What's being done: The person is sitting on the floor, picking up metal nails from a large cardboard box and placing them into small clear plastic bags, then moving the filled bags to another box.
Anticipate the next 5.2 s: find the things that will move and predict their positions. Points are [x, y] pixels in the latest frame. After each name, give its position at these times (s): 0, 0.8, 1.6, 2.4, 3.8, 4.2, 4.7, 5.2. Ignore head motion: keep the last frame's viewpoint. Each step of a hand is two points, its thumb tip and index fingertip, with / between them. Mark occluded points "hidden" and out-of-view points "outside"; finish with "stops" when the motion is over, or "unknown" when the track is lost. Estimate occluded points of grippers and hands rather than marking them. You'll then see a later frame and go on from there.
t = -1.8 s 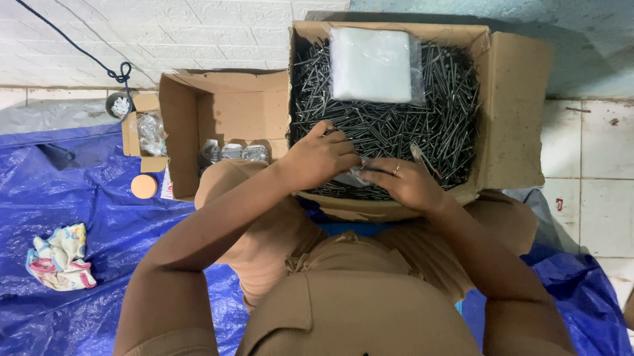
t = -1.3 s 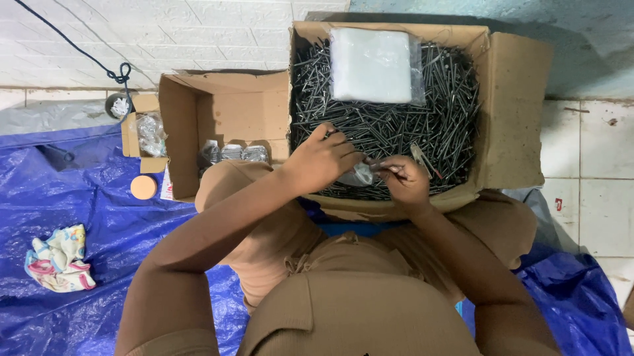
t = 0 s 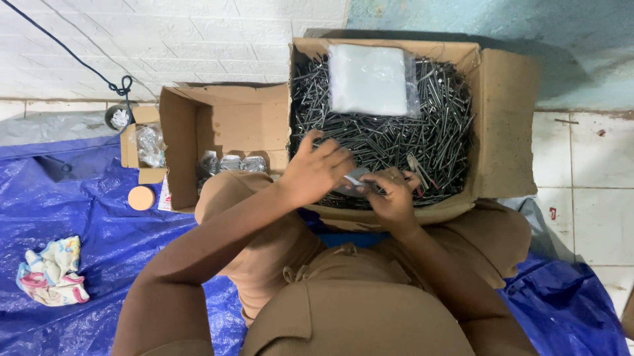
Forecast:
clear bag filled with nails: [355, 184] [360, 182] [361, 185] [362, 183] [378, 189] [375, 184] [375, 184] [369, 182]
left hand: [353, 187]/[349, 163] [360, 181]/[356, 179] [356, 179]/[340, 187] [357, 175]/[350, 186] [370, 181]/[373, 186] [360, 170]/[367, 177] [367, 177]/[366, 176] [369, 174]/[355, 171]
right hand: [358, 186]/[360, 178] [361, 186]/[360, 184] [364, 184]/[360, 169] [366, 178]/[383, 169] [380, 179]/[383, 168] [378, 186]/[380, 175] [384, 184]/[380, 180] [369, 189]/[375, 177]

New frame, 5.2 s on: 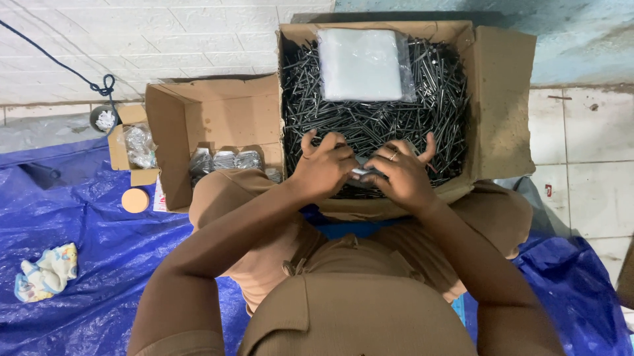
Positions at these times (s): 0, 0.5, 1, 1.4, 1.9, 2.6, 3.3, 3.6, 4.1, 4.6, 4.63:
metal stapler with red tips: [413, 156] [410, 154] [409, 152] [415, 153] [376, 167] [370, 172] [371, 172] [370, 172] [374, 167] [417, 139] [417, 138]
left hand: [361, 166]/[348, 164] [363, 165]/[354, 155] [360, 165]/[351, 160] [357, 171]/[350, 163] [360, 172]/[349, 167] [355, 167]/[346, 166] [358, 180]/[353, 162] [367, 172]/[354, 165] [362, 171]/[351, 163] [359, 163]/[353, 159] [359, 162]/[352, 158]
right hand: [362, 182]/[368, 169] [362, 165]/[369, 157] [407, 163]/[418, 142] [419, 156]/[424, 137] [380, 176]/[385, 156] [371, 183]/[377, 164] [370, 177]/[377, 165] [371, 179]/[375, 167] [372, 175]/[379, 160] [416, 135]/[430, 123] [413, 134]/[427, 122]

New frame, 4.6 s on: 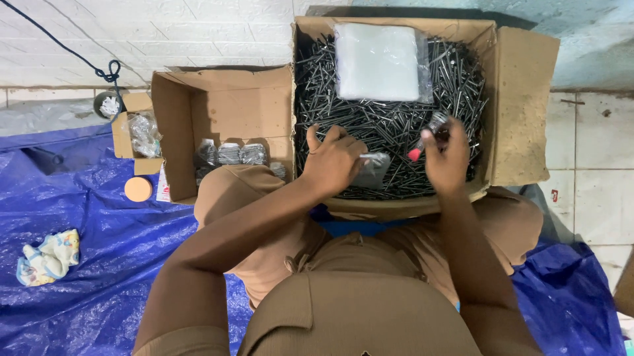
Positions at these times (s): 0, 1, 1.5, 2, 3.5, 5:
clear bag filled with nails: [371, 170] [380, 150] [376, 153] [371, 153] [366, 149] [353, 109]
left hand: [366, 158]/[359, 154] [375, 153]/[353, 131] [369, 175]/[348, 146] [373, 171]/[356, 150] [351, 162]/[362, 119] [337, 115]/[359, 86]
right hand: [422, 132]/[437, 120] [385, 154]/[384, 147] [381, 152]/[382, 149] [373, 159]/[375, 151] [368, 169]/[371, 111] [351, 129]/[364, 87]

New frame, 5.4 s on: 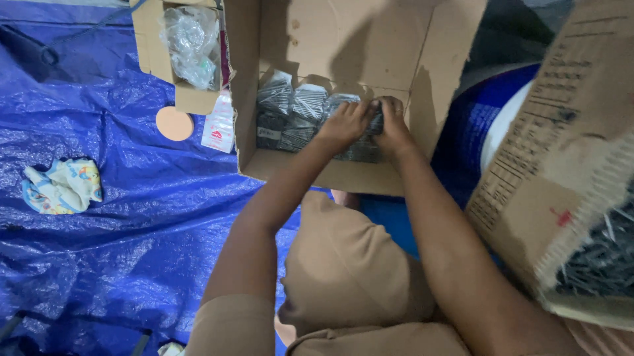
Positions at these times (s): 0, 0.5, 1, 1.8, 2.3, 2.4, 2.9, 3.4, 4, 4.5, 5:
clear bag filled with nails: [374, 119] [397, 115] [395, 109] [394, 102] [386, 95] [380, 100] [342, 136] [275, 199] stops
left hand: [361, 123]/[371, 109] [381, 116]/[392, 98] [380, 125]/[391, 95] [374, 125]/[387, 100] [374, 115]/[381, 92] [368, 107]/[373, 85] [338, 72]/[341, 46] [393, 145]/[398, 112] [400, 169]/[393, 134] [397, 134]/[408, 108] [390, 140]/[390, 116]
right hand: [371, 135]/[378, 100] [394, 129]/[413, 94] [396, 134]/[406, 109] [392, 149]/[396, 103] [385, 134]/[394, 89] [386, 121]/[390, 76] [339, 72]/[355, 31] [398, 147]/[404, 98] [396, 177]/[397, 135] [419, 126]/[405, 103] [404, 105]/[398, 87]

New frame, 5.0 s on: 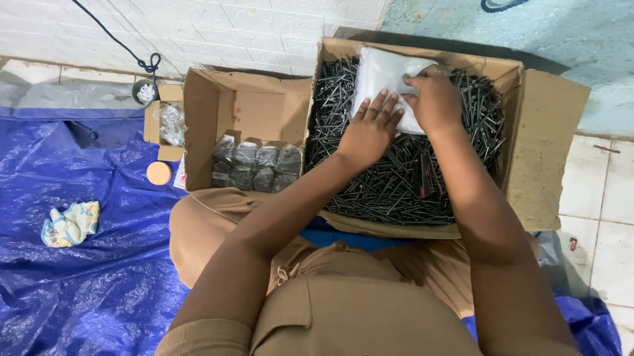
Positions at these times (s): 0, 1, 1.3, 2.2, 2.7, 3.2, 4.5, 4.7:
empty clear plastic bag: hidden [484, 65] [493, 56] [464, 119] [463, 100] [408, 95] [391, 142] [389, 144]
left hand: [396, 131]/[398, 108] [396, 127]/[397, 107] [390, 129]/[394, 107] [454, 131]/[455, 68] [428, 90]/[437, 88] [394, 148]/[392, 148] [373, 151]/[376, 142] [368, 143]/[376, 139]
right hand: [411, 99]/[407, 81] [501, 81]/[491, 70] [506, 70]/[509, 60] [452, 99]/[450, 93] [450, 131]/[501, 68] [415, 152]/[417, 158] [407, 169]/[412, 150] [399, 180]/[407, 133]

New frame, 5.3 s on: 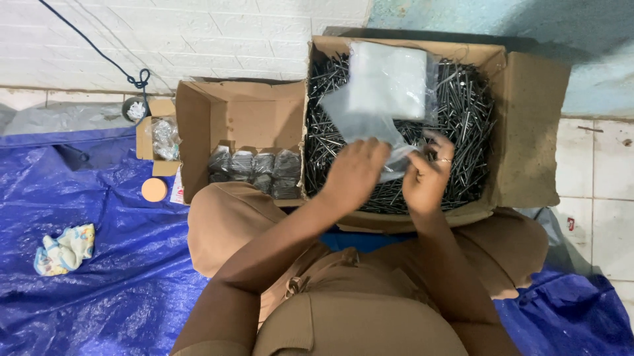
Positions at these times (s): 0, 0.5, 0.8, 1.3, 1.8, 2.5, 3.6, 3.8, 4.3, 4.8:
empty clear plastic bag: [371, 133] [389, 152] [397, 158] [386, 142] [382, 157] [393, 144] [386, 139] [389, 138] stops
small pinch of metal nails: hidden hidden hidden hidden hidden hidden hidden hidden [434, 157] [391, 145]
left hand: [377, 159]/[382, 150] [374, 152]/[375, 145] [373, 151]/[383, 154] [377, 161]/[388, 164] [369, 156]/[377, 140] [375, 162]/[382, 144] [366, 142]/[376, 137] [365, 141]/[381, 133] [368, 144]/[384, 135] [368, 149]/[387, 135]
right hand: [415, 151]/[403, 155] [412, 161]/[417, 153] [391, 171]/[402, 164] [416, 154]/[406, 148] [395, 160]/[395, 151] [409, 160]/[400, 146] [376, 177]/[359, 157] [395, 195]/[371, 187] [430, 165]/[420, 146] [391, 146]/[396, 151]

